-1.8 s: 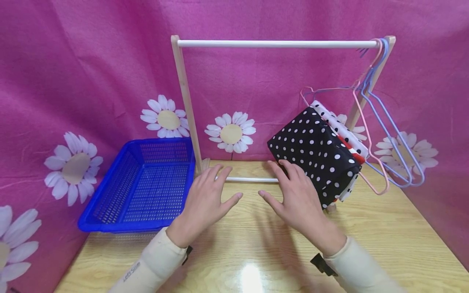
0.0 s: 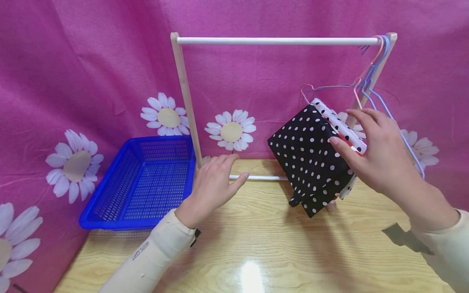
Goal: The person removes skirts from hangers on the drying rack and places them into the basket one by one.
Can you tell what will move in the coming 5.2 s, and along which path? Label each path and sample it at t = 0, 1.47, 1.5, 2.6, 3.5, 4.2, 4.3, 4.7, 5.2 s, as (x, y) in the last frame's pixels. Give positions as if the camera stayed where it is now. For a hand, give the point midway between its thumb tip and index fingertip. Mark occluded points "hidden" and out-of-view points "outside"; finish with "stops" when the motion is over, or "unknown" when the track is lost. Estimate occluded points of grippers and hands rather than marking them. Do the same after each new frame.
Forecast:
black polka-dot skirt: (312, 159) (312, 159) (312, 159) (316, 155) (315, 156) (310, 155) (309, 155) (304, 157) (299, 157)
pink wire hanger: (355, 90) (355, 90) (355, 90) (352, 87) (339, 87) (330, 87) (329, 87) (324, 87) (317, 87)
left hand: (246, 164) (252, 164) (253, 164) (259, 159) stops
right hand: (336, 128) (348, 118) (348, 118) (351, 111) (341, 113) (334, 112) (333, 112) (329, 113) (323, 113)

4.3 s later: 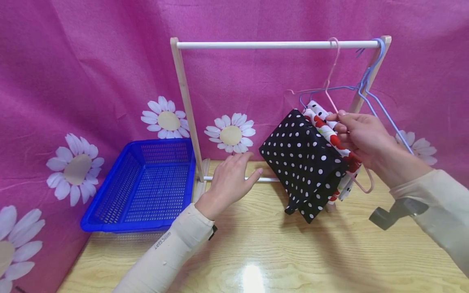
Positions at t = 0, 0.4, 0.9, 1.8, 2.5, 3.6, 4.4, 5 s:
black polka-dot skirt: (303, 162) (300, 163) (295, 163) (284, 161) (275, 162) (269, 163) stops
pink wire hanger: (326, 92) (320, 92) (314, 92) (299, 91) (287, 92) (284, 93) stops
left hand: (259, 162) (259, 163) (260, 163) (263, 164) (260, 166) (255, 174) (249, 176) (258, 185)
right hand: (330, 117) (325, 118) (320, 118) (305, 117) (294, 117) (291, 117) stops

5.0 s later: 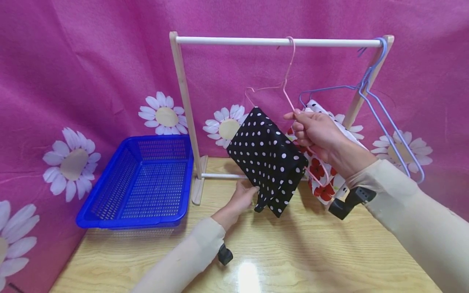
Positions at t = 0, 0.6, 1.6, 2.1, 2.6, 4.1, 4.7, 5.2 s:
black polka-dot skirt: (267, 159) (267, 159) (261, 160) (259, 158) (257, 157) (257, 161) (257, 162) (255, 165)
left hand: (257, 182) (262, 183) (244, 171) (237, 161) (230, 153) (230, 153) (234, 152) (233, 159)
right hand: (289, 116) (289, 115) (293, 115) (295, 115) (296, 115) stops

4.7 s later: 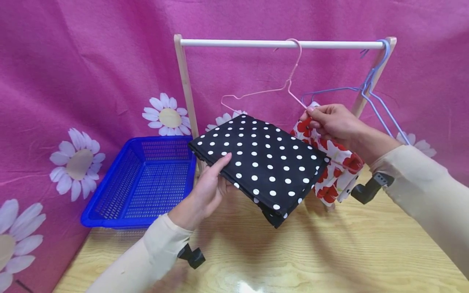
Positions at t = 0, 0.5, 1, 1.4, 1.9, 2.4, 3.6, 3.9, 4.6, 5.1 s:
black polka-dot skirt: (261, 163) (259, 165) (258, 166) (257, 168) (253, 171) (252, 174) (254, 179) (251, 180) (245, 181) (239, 181)
left hand: (237, 153) (237, 160) (235, 166) (234, 172) (228, 173) (225, 176) (235, 196) (231, 195) (219, 195) (210, 193)

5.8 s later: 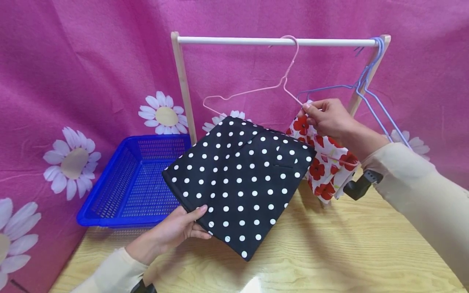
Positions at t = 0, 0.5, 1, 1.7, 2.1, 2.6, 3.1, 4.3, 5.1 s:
black polka-dot skirt: (239, 181) (239, 182) (232, 181) (236, 171) (238, 176) (242, 183) (235, 180) (238, 181) (231, 180)
left hand: (215, 205) (215, 205) (201, 199) (202, 180) (207, 190) (210, 202) (195, 195) (190, 194) (175, 187)

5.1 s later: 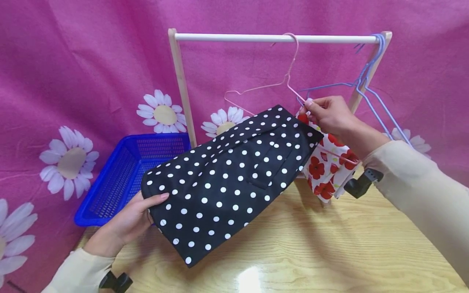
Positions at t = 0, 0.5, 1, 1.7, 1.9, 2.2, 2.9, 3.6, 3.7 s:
black polka-dot skirt: (232, 179) (222, 183) (217, 186) (224, 221) (226, 220) (229, 217) (233, 202) (222, 177) (221, 168)
left hand: (176, 187) (167, 183) (165, 184) (198, 199) (201, 197) (205, 194) (210, 168) (203, 146) (203, 143)

